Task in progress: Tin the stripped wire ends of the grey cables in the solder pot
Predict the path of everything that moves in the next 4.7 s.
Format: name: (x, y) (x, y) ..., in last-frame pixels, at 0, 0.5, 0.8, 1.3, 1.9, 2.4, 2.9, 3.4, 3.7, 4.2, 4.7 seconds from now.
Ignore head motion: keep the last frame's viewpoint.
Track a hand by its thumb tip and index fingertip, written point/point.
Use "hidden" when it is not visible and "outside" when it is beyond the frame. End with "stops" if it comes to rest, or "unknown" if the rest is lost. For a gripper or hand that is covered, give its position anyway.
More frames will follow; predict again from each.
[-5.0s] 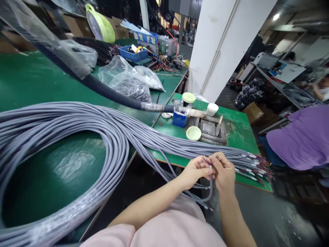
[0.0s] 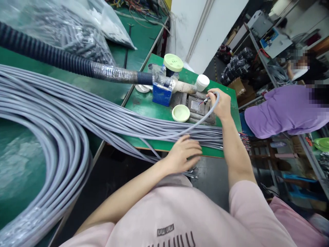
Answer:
grey cable with stripped wire ends: (206, 117) (199, 183) (200, 178) (199, 176) (199, 173) (199, 164) (205, 154) (208, 133) (206, 130) (205, 130) (211, 145)
left hand: (199, 160)/(204, 156) (198, 143)/(195, 152) (202, 151)/(198, 158) (202, 151)/(197, 151) (200, 147)/(196, 147) (197, 143)/(192, 145) (198, 146)/(197, 146) (190, 139)/(190, 139) stops
right hand: (210, 94)/(206, 94) (201, 163)/(190, 162) (205, 165)/(201, 160) (199, 163)/(195, 165) (196, 155)/(195, 151) (197, 141)/(196, 143) (200, 126)/(201, 130) (202, 107)/(204, 109) (201, 106)/(202, 107) (200, 106)/(201, 107) (204, 115)/(204, 119)

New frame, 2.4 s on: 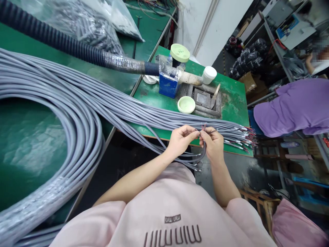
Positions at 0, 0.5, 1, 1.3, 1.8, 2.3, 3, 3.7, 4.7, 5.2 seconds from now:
grey cable with stripped wire ends: (203, 154) (209, 145) (214, 127) (211, 124) (210, 124) (216, 137) (207, 159) (204, 158) (208, 161) (227, 156)
left hand: (201, 133)/(196, 135) (203, 137)/(201, 137) (194, 130)/(194, 130) (194, 130)/(195, 131) (194, 131)/(195, 131) (194, 132)/(194, 131) (202, 133)/(200, 133) (198, 130)/(196, 133) (196, 130)/(202, 134) (225, 189)/(227, 181)
right hand: (201, 131)/(201, 134) (205, 117)/(206, 121) (208, 100)/(210, 103) (207, 99)/(208, 100) (207, 99)/(207, 100) (209, 106)/(210, 111) (201, 132)/(202, 139) (198, 132)/(198, 140) (207, 135)/(204, 142) (227, 148)/(222, 151)

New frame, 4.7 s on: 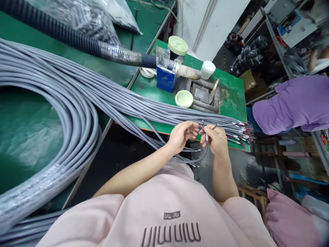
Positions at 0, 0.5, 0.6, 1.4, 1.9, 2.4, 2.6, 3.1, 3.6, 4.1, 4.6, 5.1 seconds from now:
grey cable with stripped wire ends: (205, 153) (224, 149) (211, 168) hidden hidden hidden hidden hidden hidden hidden hidden hidden
grey cable with stripped wire ends: hidden hidden hidden hidden (211, 145) (195, 160) (196, 160) (194, 160) (197, 160) (197, 162) (200, 162) (200, 164)
left hand: (193, 122)/(199, 127) (219, 173)/(222, 168) outside (202, 127)/(204, 126) (206, 138)/(206, 134) (205, 134)/(198, 136) (201, 127)/(196, 130) (199, 123)/(195, 125) (198, 129)/(197, 127) (196, 122)/(195, 123) (194, 121)/(197, 119) (198, 125)/(199, 123)
right hand: (204, 127)/(201, 135) (224, 141)/(219, 144) (225, 152)/(222, 155) (208, 139)/(201, 136) (206, 144)/(199, 144) (195, 144)/(192, 148) (196, 142)/(192, 147) (194, 143)/(190, 148) (198, 141)/(193, 146) (200, 140)/(194, 146) (200, 142)/(195, 147) (199, 142)/(194, 149)

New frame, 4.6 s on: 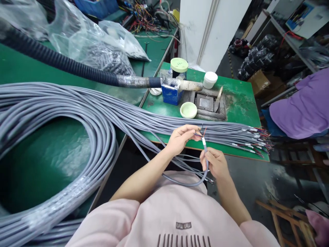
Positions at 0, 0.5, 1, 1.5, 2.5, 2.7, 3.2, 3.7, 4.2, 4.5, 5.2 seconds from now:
grey cable with stripped wire ends: (205, 175) (205, 177) (216, 163) (220, 152) (199, 160) (194, 155) (200, 144) (211, 134) (210, 134) (222, 128) (219, 127)
left hand: (196, 132)/(199, 130) (199, 136)/(201, 134) (217, 136)/(211, 137) (220, 134)/(215, 137) (204, 134)/(202, 136) (194, 125)/(194, 128) (189, 121)/(187, 122) (202, 136)/(201, 136) (200, 136)/(199, 137) (189, 129)/(189, 131) (189, 129)/(189, 130)
right hand: (205, 152)/(200, 158) (203, 153)/(199, 160) (210, 148)/(213, 130) (218, 139)/(217, 138) (208, 134)/(206, 134) (199, 123)/(199, 125) (192, 111)/(195, 117) (190, 108)/(194, 112) (189, 108)/(191, 109) (205, 99)/(208, 102) (208, 101)/(210, 101)

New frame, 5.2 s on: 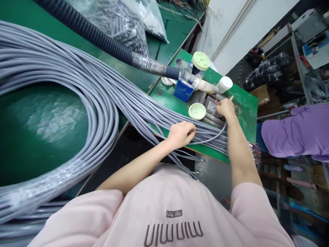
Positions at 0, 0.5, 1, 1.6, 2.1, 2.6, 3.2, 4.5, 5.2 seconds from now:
grey cable with stripped wire ends: (219, 134) (219, 134) (223, 134) (211, 149) (206, 154) (209, 145) (208, 141) (219, 140) (209, 162)
left hand: (194, 132)/(194, 133) (194, 132)/(194, 133) (194, 132)/(194, 133) (200, 124)/(199, 121) (202, 126)/(200, 126) (199, 135)/(199, 134) (194, 133)/(196, 130) (196, 134)/(197, 129) (206, 139)/(209, 136)
right hand: (216, 107)/(218, 106) (216, 107)/(218, 106) (218, 106)/(220, 108) (208, 114)/(211, 121) (205, 125)/(205, 131) (205, 109)/(206, 113) (200, 106)/(202, 107) (220, 109)/(220, 109) (206, 141)/(211, 126)

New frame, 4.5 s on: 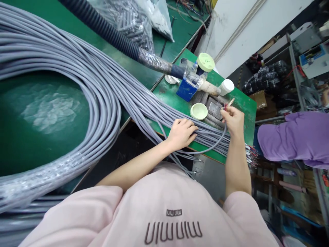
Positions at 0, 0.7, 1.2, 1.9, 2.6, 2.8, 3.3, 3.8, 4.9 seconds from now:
grey cable with stripped wire ends: (219, 141) (210, 162) (205, 158) (201, 166) (196, 160) (195, 161) (198, 166) stops
left hand: (197, 134)/(198, 129) (208, 138)/(210, 136) (206, 133)/(207, 126) (209, 155)/(207, 158) (208, 148)/(203, 150) (209, 152)/(204, 152) (208, 154)/(204, 157) (209, 165)/(204, 163) (207, 157)/(203, 160)
right hand: (221, 111)/(221, 111) (207, 141)/(213, 127) (208, 143)/(205, 143) (210, 144)/(207, 144) (225, 139)/(221, 139) (217, 137)/(212, 140) (223, 143)/(220, 139) (218, 141)/(217, 143) (208, 141)/(209, 142)

